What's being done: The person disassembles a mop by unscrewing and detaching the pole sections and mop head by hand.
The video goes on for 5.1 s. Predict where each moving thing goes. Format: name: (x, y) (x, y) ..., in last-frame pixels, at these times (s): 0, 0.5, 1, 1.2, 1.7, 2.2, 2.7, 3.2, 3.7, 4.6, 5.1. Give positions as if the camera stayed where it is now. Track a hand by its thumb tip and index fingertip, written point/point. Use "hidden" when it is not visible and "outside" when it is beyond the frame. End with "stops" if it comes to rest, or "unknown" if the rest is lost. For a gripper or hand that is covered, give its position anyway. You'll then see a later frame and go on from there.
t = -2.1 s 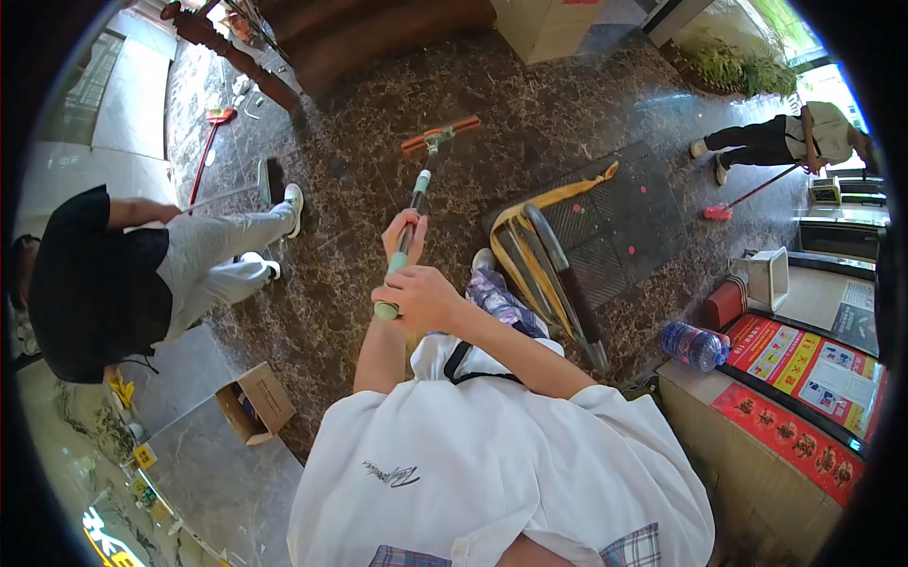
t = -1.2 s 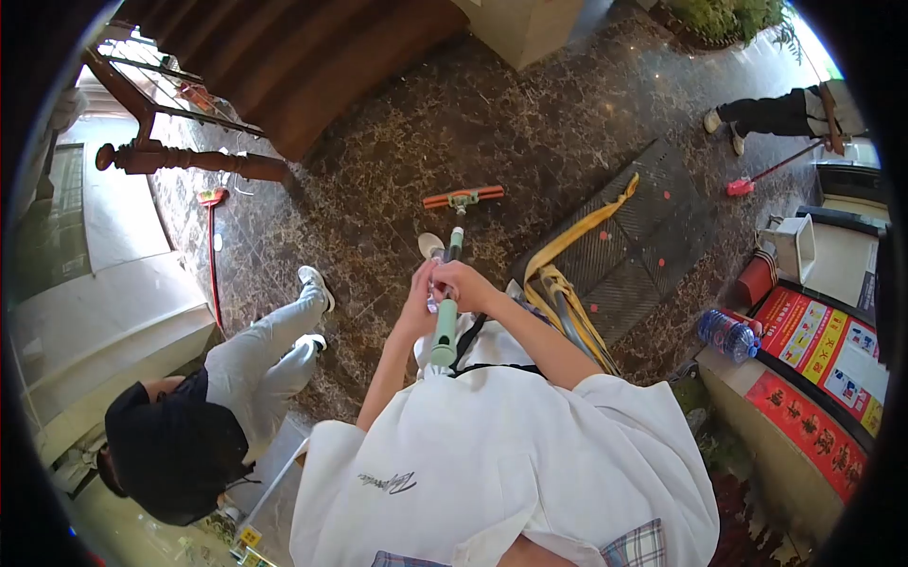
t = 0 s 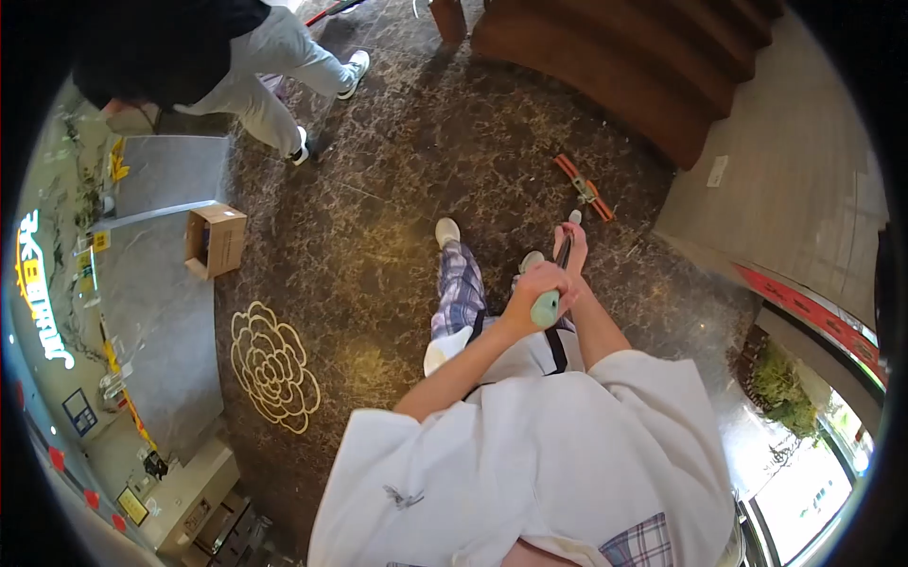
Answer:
sponge mop with green handle and orange head: (566, 248) (478, 265) (334, 313) (308, 333) (273, 326) (292, 225) (352, 178) (306, 275) (273, 363) (233, 269) (212, 302)
left hand: (574, 289)/(562, 296) (452, 295)/(448, 300) (296, 346)/(296, 353) (277, 365)/(279, 373) (248, 359)/(256, 365) (230, 249)/(247, 258) (296, 183)/(299, 196) (258, 300)/(263, 310) (238, 389)/(244, 397) (231, 261)/(233, 266) (240, 287)/(240, 289)
right hand: (564, 232)/(571, 227) (485, 253)/(493, 236) (358, 292)/(359, 278) (327, 310)/(327, 299) (286, 313)/(292, 305) (306, 218)/(319, 214) (378, 168)/(385, 161) (333, 260)/(333, 248) (300, 349)/(290, 342) (190, 276)/(207, 282) (180, 331)/(182, 326)

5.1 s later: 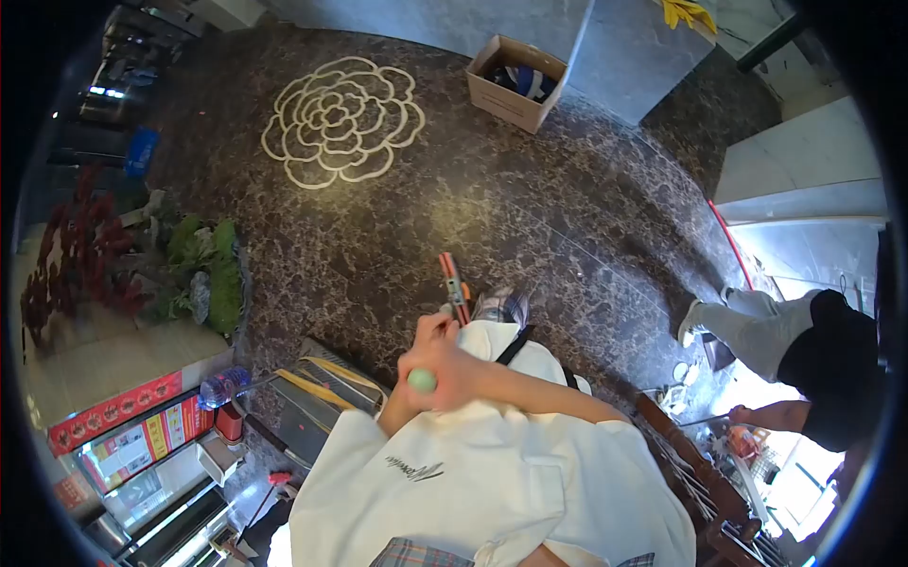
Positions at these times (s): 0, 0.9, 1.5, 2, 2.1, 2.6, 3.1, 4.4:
sponge mop with green handle and orange head: (440, 337) (442, 255) (437, 250) (427, 166) (421, 157) (350, 137) (287, 115) (273, 96)
left hand: (451, 316)/(448, 315) (452, 269)/(450, 272) (451, 257)/(445, 256) (437, 183)/(431, 179) (431, 176)/(422, 171) (351, 127)/(346, 128) (306, 114)/(301, 116) (303, 107)/(302, 115)
right hand: (406, 390)/(412, 377) (440, 229)/(441, 225) (421, 214)/(426, 206) (408, 126)/(414, 119) (401, 117)/(407, 111) (298, 83)/(305, 78) (251, 82)/(260, 78) (254, 58)/(253, 60)

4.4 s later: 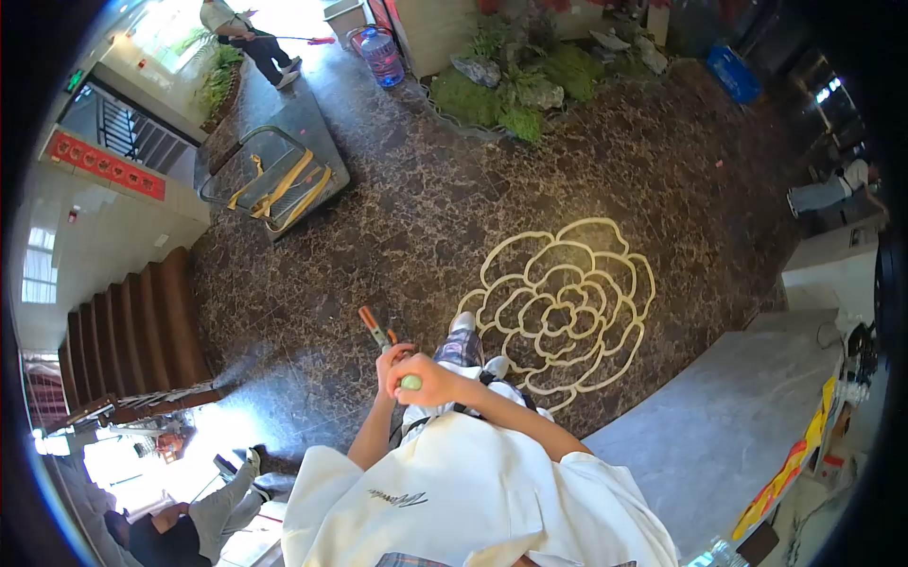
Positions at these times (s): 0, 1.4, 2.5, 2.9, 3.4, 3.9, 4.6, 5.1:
sponge mop with green handle and orange head: (399, 357) (457, 194) (587, 112) (589, 85) (596, 73) (649, 83) (687, 109) (718, 95)
left hand: (410, 361)/(410, 351) (467, 208)/(463, 193) (584, 137)/(586, 129) (591, 108)/(592, 105) (598, 104)/(596, 102) (642, 109)/(639, 107) (674, 130)/(672, 128) (713, 114)/(711, 114)
right hand: (400, 396)/(396, 394) (482, 157)/(478, 162) (619, 83)/(615, 85) (617, 55)/(612, 58) (627, 47)/(627, 50) (680, 67)/(679, 70) (711, 96)/(710, 96) (742, 84)/(740, 86)

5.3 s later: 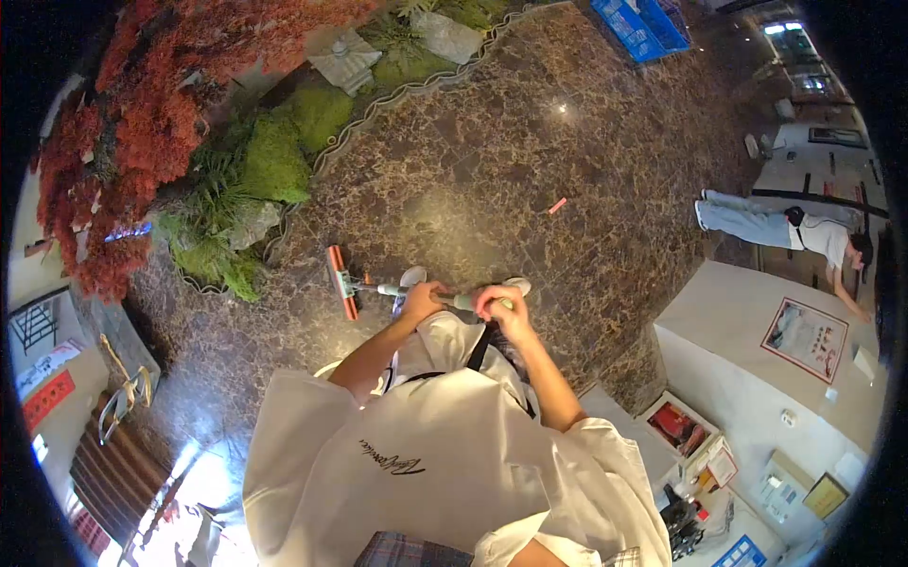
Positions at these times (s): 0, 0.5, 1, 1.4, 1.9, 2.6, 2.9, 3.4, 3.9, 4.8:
sponge mop with green handle and orange head: (440, 298) (566, 266) (657, 171) (676, 198) (706, 212) (695, 245) (659, 277) (601, 369) (596, 360) (545, 306)
left hand: (443, 305)/(444, 291) (541, 265)/(543, 248) (672, 175)/(668, 169) (679, 200)/(675, 203) (709, 224)/(707, 224) (727, 259)/(726, 263) (695, 297)/(692, 302) (640, 407)/(630, 410) (640, 401)/(627, 397) (581, 346)/(574, 356)
right hand: (488, 309)/(480, 311) (618, 303)/(615, 280) (656, 297)/(651, 291) (666, 282)/(659, 282) (673, 245)/(668, 244) (666, 227)/(665, 229) (628, 256)/(626, 258) (567, 347)/(567, 343) (563, 323)/(567, 322) (525, 267)/(527, 271)

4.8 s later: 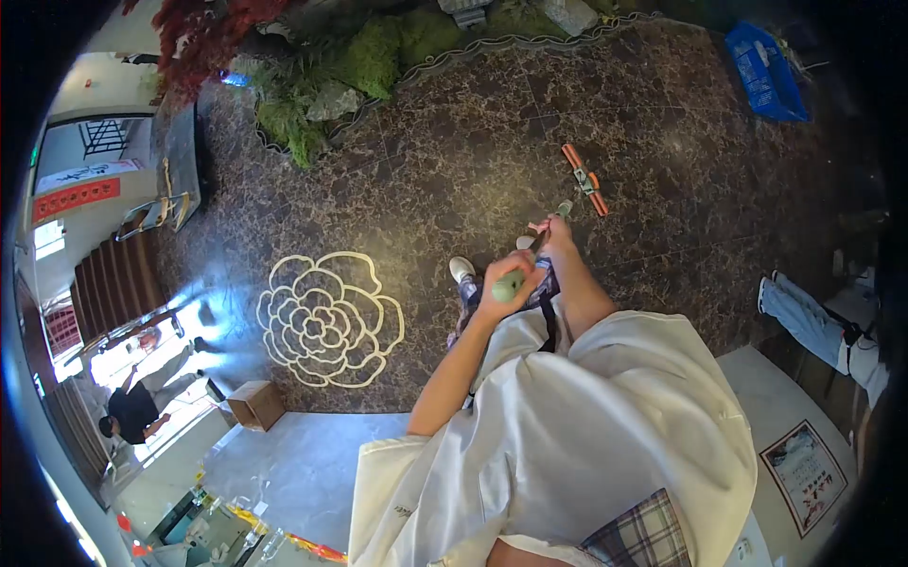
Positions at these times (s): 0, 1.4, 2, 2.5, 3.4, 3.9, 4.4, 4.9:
sponge mop with green handle and orange head: (538, 241) (478, 353) (411, 388) (413, 374) (395, 355) (367, 385) (334, 410) (304, 398)
left hand: (541, 273)/(528, 279) (460, 396)/(449, 405) (384, 435)/(376, 439) (380, 419)/(369, 423) (360, 396)/(349, 402) (329, 430)/(325, 433) (303, 442)/(302, 446) (277, 420)/(276, 423)
right hand: (545, 214)/(546, 218) (502, 309)/(502, 314) (440, 342)/(438, 346) (444, 332)/(444, 336) (431, 319)/(428, 319) (404, 345)/(400, 346) (369, 381)/(367, 383) (325, 369)/(324, 371)

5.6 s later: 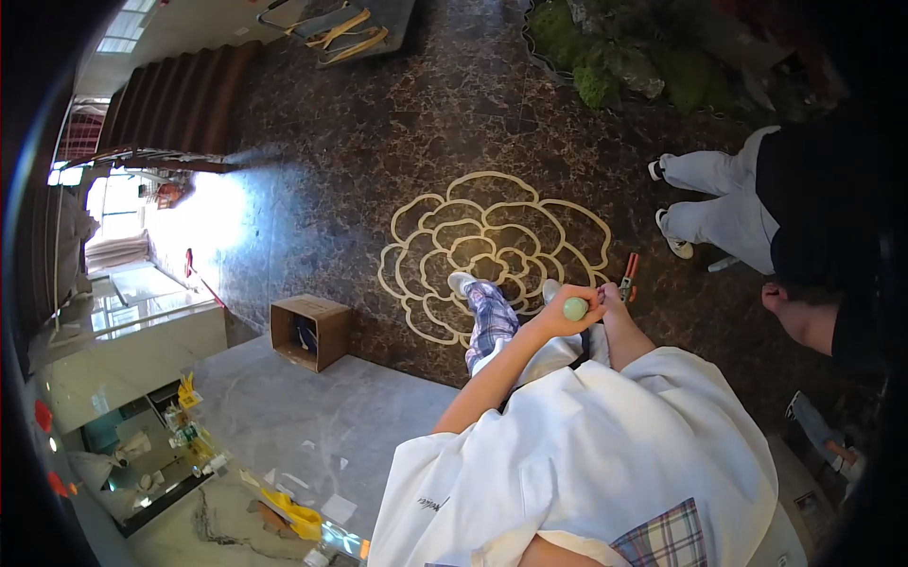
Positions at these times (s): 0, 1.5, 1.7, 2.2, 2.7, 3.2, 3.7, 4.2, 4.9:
sponge mop with green handle and orange head: (596, 298) (315, 154) (307, 152) (235, 154) (202, 187) (164, 209) (144, 233) (153, 229) (175, 206)
left hand: (605, 313)/(591, 316) (283, 149)/(283, 156) (272, 145)/(273, 153) (197, 157)/(203, 164) (169, 200)/(173, 204) (142, 214)/(145, 218) (146, 229)/(145, 235) (168, 223)/(167, 223) (190, 198)/(189, 197)
right hand: (596, 275)/(587, 280) (345, 151)/(347, 164) (335, 147)/(337, 159) (267, 150)/(270, 154) (227, 170)/(228, 169) (182, 201)/(182, 199) (181, 205)/(184, 205) (140, 228)/(142, 226) (164, 186)/(163, 194)

